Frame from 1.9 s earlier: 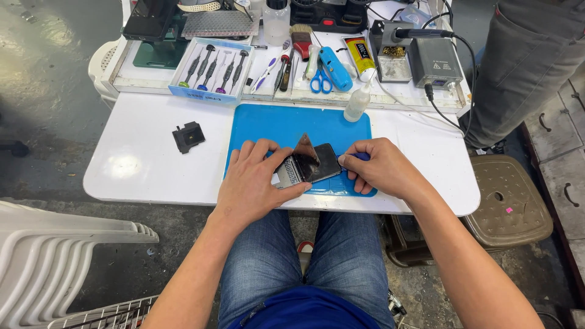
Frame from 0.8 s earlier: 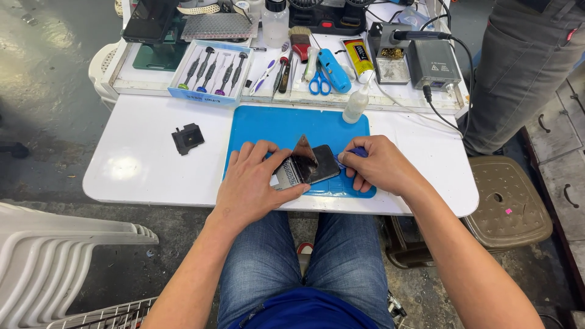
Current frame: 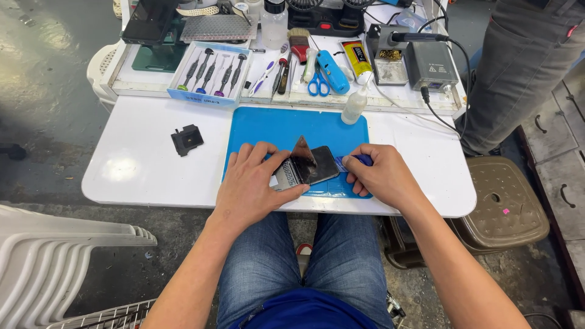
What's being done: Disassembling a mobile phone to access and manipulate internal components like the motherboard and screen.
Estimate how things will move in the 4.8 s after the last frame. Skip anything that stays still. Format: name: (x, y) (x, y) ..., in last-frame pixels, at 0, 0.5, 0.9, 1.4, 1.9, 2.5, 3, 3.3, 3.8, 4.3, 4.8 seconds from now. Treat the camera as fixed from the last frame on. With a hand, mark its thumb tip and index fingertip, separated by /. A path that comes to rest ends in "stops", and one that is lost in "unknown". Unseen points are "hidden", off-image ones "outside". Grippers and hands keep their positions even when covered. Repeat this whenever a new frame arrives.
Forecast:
blue plastic pry card: (354, 162) (354, 159) (352, 156) (351, 154) (348, 150) (350, 151) (351, 156) (351, 157) (348, 153) (348, 150) (348, 147)
right hand: (348, 161)/(344, 169) (342, 161)/(340, 167) (339, 160)/(338, 165) (338, 157)/(336, 164) (336, 155)/(334, 161) (337, 154)/(335, 162) (340, 156)/(340, 164) (340, 157)/(339, 165) (335, 153)/(335, 161) stops

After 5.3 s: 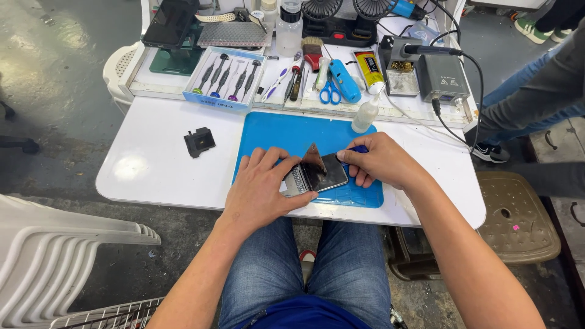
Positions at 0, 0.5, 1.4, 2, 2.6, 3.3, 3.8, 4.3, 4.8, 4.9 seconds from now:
blue plastic pry card: (357, 151) (356, 155) (343, 143) (342, 142) (361, 169) (363, 186) (351, 196) (347, 197) (335, 200) (334, 200)
right hand: (342, 157)/(342, 165) (349, 153)/(346, 161) (342, 143)/(341, 149) (340, 143)/(341, 149) (359, 170)/(358, 181) (358, 194)/(358, 176) (343, 200)/(354, 186) (337, 200)/(348, 189) (339, 222)/(341, 197) (343, 215)/(344, 202)

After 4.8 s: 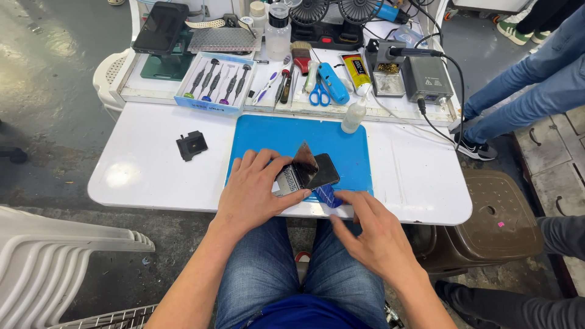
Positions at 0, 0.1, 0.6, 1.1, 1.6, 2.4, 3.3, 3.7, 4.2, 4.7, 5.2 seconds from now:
opened black flip phone: (296, 177) (297, 177) (297, 176) (298, 176) (299, 176) (303, 175) (325, 132) (308, 136) (295, 139) stops
blue plastic pry card: (327, 196) (326, 195) (322, 190) (323, 189) (329, 192) (355, 167) stops
left hand: (306, 193)/(290, 160) (306, 193)/(290, 160) (307, 193)/(289, 162) (308, 194)/(290, 162) (306, 195)/(290, 162) (303, 198)/(283, 154) (298, 138)/(332, 149) (287, 141)/(319, 150) (281, 144)/(310, 154) stops
right hand: (332, 218)/(333, 194) (336, 211)/(336, 199) (331, 193)/(327, 190) (333, 194)/(329, 193) (345, 201)/(343, 199) (316, 185)/(321, 180) (334, 146)/(341, 144) (321, 152)/(325, 150) (309, 174)/(307, 174) (310, 176)/(304, 173) (305, 179)/(304, 173)

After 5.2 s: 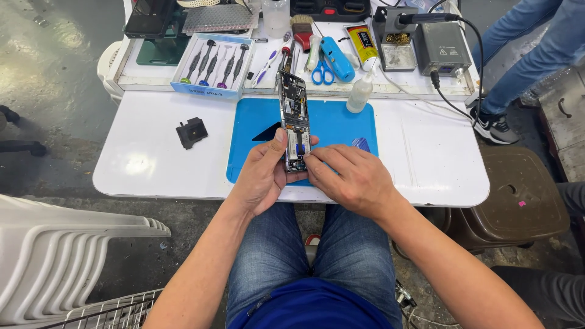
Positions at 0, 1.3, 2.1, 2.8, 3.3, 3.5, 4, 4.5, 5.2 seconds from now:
opened black flip phone: (294, 123) (296, 120) (302, 124) (303, 125) (297, 125) (297, 126) (302, 127) (289, 124) (260, 120)
left hand: (282, 130)/(310, 135) (306, 153)/(303, 127) (313, 154)/(311, 133) (312, 152)/(311, 132) (289, 138)/(312, 134) (285, 137)/(313, 137) (280, 132)/(319, 142) (288, 143)/(303, 128) (270, 137)/(275, 121)
right hand: (306, 165)/(304, 158) (309, 164)/(307, 163) (324, 163)/(315, 163) (319, 162)/(315, 163) (318, 166)/(313, 155) (316, 162)/(315, 151) (316, 159)/(313, 154) (367, 140)/(366, 132) (299, 60)/(298, 69)

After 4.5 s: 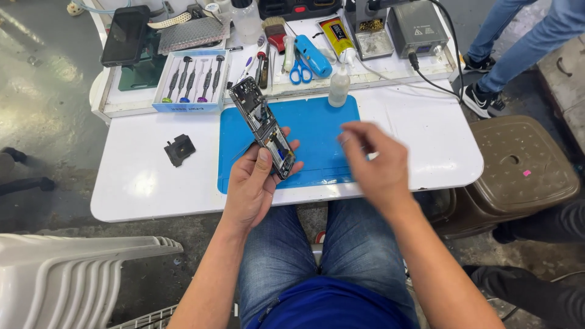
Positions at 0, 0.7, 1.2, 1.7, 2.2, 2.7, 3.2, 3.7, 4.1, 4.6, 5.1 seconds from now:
opened black flip phone: (265, 130) (237, 130) (236, 133) (235, 131) (239, 131) (240, 130) (242, 131) (242, 131) (243, 131) (244, 132) (247, 132)
metal tweezers: (258, 70) (258, 70) (261, 55) (302, 168) stops
left hand: (265, 149)/(281, 131) (248, 146)/(254, 128) (245, 147)/(252, 129) (241, 147)/(250, 127) (246, 147)/(253, 126) (248, 147)/(255, 128) (249, 149)/(255, 125) (250, 148)/(255, 126) (253, 149)/(256, 127) (258, 150)/(258, 127) (262, 151)/(257, 125)
right hand: (346, 134)/(343, 127) (269, 65)/(270, 73) (269, 58)/(275, 53) (303, 168)/(294, 162) (296, 164)/(289, 158) (300, 168)/(296, 162) stops

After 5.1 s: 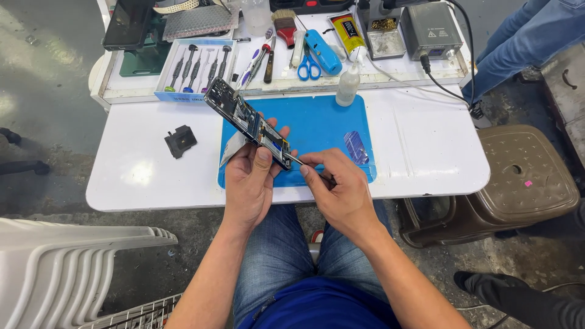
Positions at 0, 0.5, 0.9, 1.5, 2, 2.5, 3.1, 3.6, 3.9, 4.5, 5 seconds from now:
opened black flip phone: (253, 127) (255, 128) (257, 128) (252, 131) (254, 130) (259, 130) (262, 129) (272, 130) stops
metal tweezers: (305, 166) (308, 168) (309, 167) (308, 168) (312, 171) (312, 169) (310, 168) (314, 169) stops
left hand: (267, 147)/(263, 120) (272, 150)/(260, 119) (274, 151)/(263, 121) (262, 154)/(266, 123) (254, 150)/(268, 123) (250, 147)/(280, 129) (261, 149)/(283, 130) (270, 151)/(293, 134) (263, 147)/(296, 136) (257, 144)/(295, 136) (255, 143)/(297, 138)
right hand: (305, 166)/(299, 158) (308, 167)/(302, 157) (309, 168)/(301, 160) (309, 169)/(300, 164) (310, 172)/(306, 162) (314, 168)/(304, 160) (319, 171)/(308, 166) stops

